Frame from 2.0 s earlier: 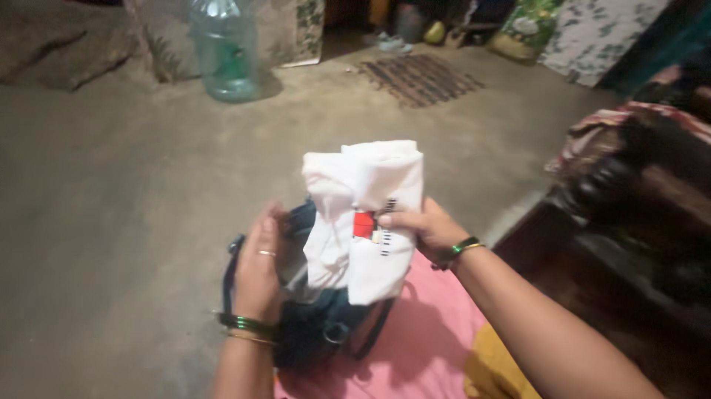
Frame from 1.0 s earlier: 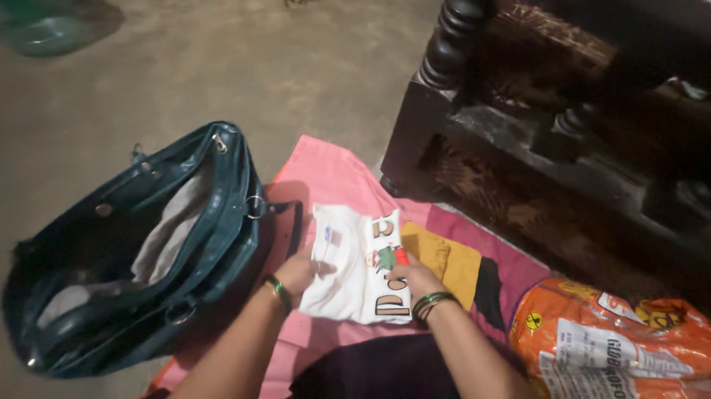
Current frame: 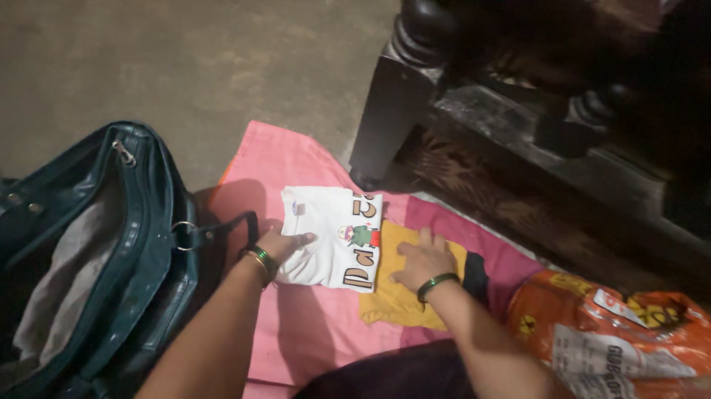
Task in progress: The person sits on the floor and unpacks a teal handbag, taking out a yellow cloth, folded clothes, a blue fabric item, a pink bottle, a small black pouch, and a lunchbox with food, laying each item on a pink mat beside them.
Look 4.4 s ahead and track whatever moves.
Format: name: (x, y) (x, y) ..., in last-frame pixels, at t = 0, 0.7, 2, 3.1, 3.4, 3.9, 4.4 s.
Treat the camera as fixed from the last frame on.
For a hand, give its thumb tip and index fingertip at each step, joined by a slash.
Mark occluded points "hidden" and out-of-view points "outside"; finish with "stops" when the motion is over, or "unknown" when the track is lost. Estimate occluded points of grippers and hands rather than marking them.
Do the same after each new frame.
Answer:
white printed T-shirt: (331, 238) (372, 236) (287, 243) (292, 227) stops
teal handbag: (89, 266) (89, 266) (89, 266) (178, 264) (153, 279) (148, 283) (135, 289)
light green shorts: hidden hidden hidden outside (25, 310) (41, 303) (51, 292)
left hand: (310, 238)/(293, 232) (346, 245)/(368, 241) (257, 318)/(237, 274) outside outside outside outside
right hand: (399, 275)/(403, 250) (443, 227)/(408, 225) (337, 254)/(349, 214) (94, 319)/(115, 307) (91, 272)/(82, 268) (79, 279)/(61, 269) (127, 264)/(124, 260)

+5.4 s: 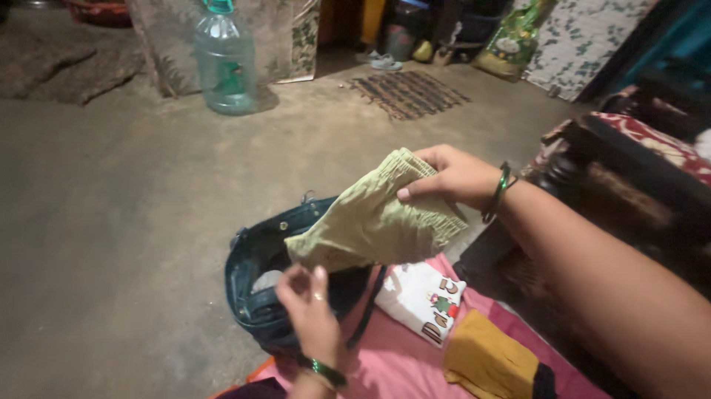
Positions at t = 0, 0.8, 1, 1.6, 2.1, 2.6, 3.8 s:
teal handbag: (291, 272) (291, 272) (291, 272) (291, 272) (291, 272) (291, 272) (322, 283)
light green shorts: (378, 216) (451, 357) (470, 362) (506, 360) (495, 368) (487, 370) (500, 353)
left hand: (317, 267)/(298, 260) (437, 315)/(487, 314) (455, 319)/(505, 325) (493, 353)/(485, 349) (471, 360)/(475, 319) (437, 387)/(439, 365) (252, 264)/(258, 236)
right hand: (405, 197)/(388, 185) (493, 321)/(480, 312) (512, 346)/(496, 327) (541, 365)/(534, 352) (522, 385)/(547, 369) (495, 394)/(501, 359) (299, 252)/(299, 247)

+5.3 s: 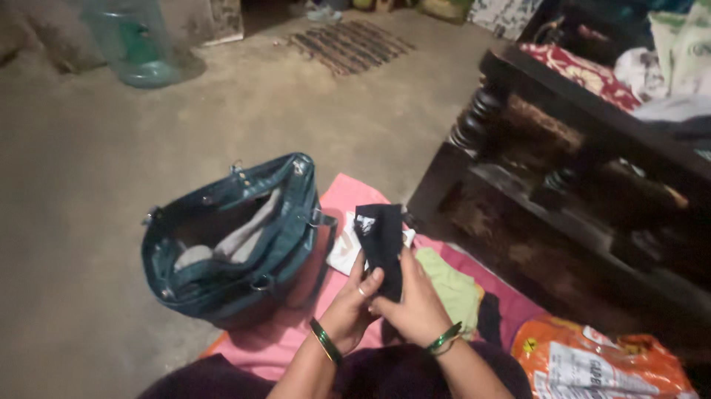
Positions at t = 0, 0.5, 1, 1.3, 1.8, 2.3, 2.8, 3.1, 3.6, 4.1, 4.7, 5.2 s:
teal handbag: (233, 241) (233, 241) (233, 241) (233, 241) (233, 241) (233, 241) (233, 241) (233, 241) (233, 241) (265, 262) (264, 258) (260, 253)
folded black garment: (381, 246) (398, 311) (405, 309) (397, 323) (451, 304) (447, 313) (447, 304) (444, 294) stops
blue floral fabric: hidden hidden hidden hidden hidden hidden hidden hidden hidden hidden (207, 265) (193, 260)
left hand: (379, 274)/(375, 253) (389, 294)/(418, 307) (410, 289)/(414, 313) (402, 321)/(409, 324) (439, 291)/(433, 256) (430, 305)/(418, 269) (448, 321)/(447, 292) (449, 326)/(444, 299) (246, 218)/(238, 200) (190, 261)/(192, 238) (183, 271)/(178, 232) (178, 271)/(176, 231)
right hand: (372, 296)/(397, 241) (438, 321)/(425, 303) (438, 317)/(435, 291) (429, 325)/(435, 296) (483, 331)/(501, 298) (476, 339)/(479, 308) (450, 314)/(458, 288) (449, 317)/(457, 291) (413, 290)/(414, 273) (245, 250)/(237, 247) (277, 296)/(264, 291) (216, 290)/(216, 277)

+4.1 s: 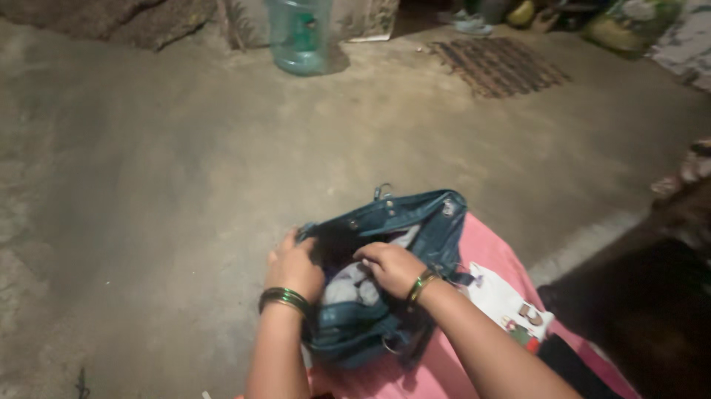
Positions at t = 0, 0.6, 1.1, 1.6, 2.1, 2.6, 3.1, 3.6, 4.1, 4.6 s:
teal handbag: (378, 277) (388, 282) (388, 278) (386, 280) (384, 280) (381, 281) (383, 282) (385, 277) (355, 280) (355, 280)
blue floral fabric: hidden (334, 277) (318, 265) (316, 267) (321, 275) (319, 276) (326, 276) (333, 255) (461, 269) outside
left hand: (312, 261)/(316, 235) (309, 277)/(311, 230) (305, 276)/(310, 229) (302, 282)/(312, 235) (295, 276)/(305, 235) (295, 278)/(303, 236) (294, 280)/(303, 239) (303, 275)/(309, 231) (337, 223)/(348, 200) (465, 354)/(516, 364)
right hand: (367, 263)/(357, 256) (380, 317)/(366, 305) (320, 288)/(320, 272) (328, 301)/(319, 290) (332, 304)/(335, 304) (329, 308)/(334, 311) (337, 299)/(337, 285) (358, 261)/(349, 249) (473, 267)/(470, 241) outside/(534, 338)

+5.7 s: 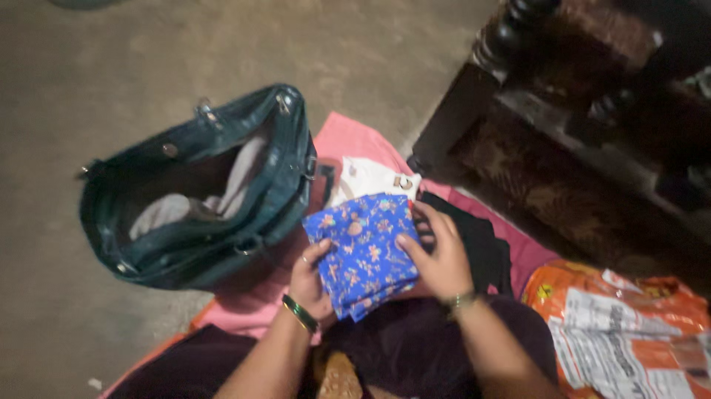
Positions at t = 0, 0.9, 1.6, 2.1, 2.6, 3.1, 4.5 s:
blue floral fabric: (363, 253) (357, 268) (370, 287) (344, 312) (466, 237) (366, 259) (356, 282)
folded white handkerchiefs: hidden hidden hidden (375, 254) (351, 261) (292, 212) (370, 239)
left hand: (327, 243)/(358, 231) (289, 233)/(353, 230) (314, 234)/(370, 246) (306, 235)/(372, 236) (347, 259)/(352, 244) (287, 223)/(289, 200) (345, 243)/(355, 224)
right hand: (398, 237)/(410, 208) (396, 245)/(404, 227) (383, 269)/(400, 229) (389, 330)/(384, 308) (495, 236)/(519, 219) (385, 235)/(384, 220) (397, 246)/(395, 237)

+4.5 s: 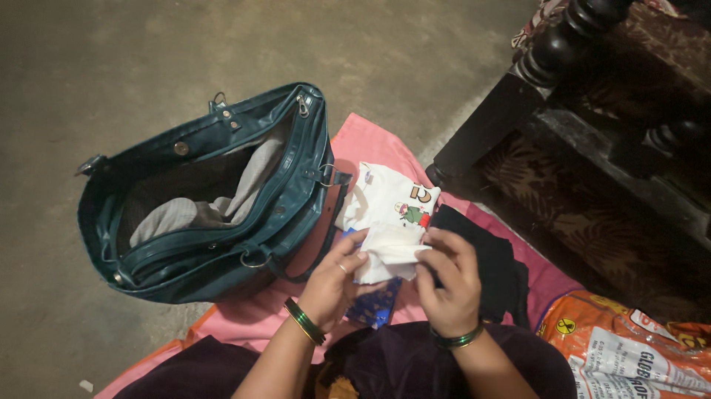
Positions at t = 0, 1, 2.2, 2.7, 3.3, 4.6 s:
folded white handkerchiefs: (390, 253) (379, 238) stops
left hand: (362, 254)/(374, 233) (368, 255)/(377, 238) (369, 256)/(373, 228) (374, 263)/(373, 226) (364, 268)/(368, 226) (377, 268)/(378, 231)
right hand: (420, 263)/(420, 254) (382, 263)/(391, 236) (371, 275)/(380, 242) (387, 272)/(386, 246) (453, 233)/(450, 219) (410, 266)/(393, 240)

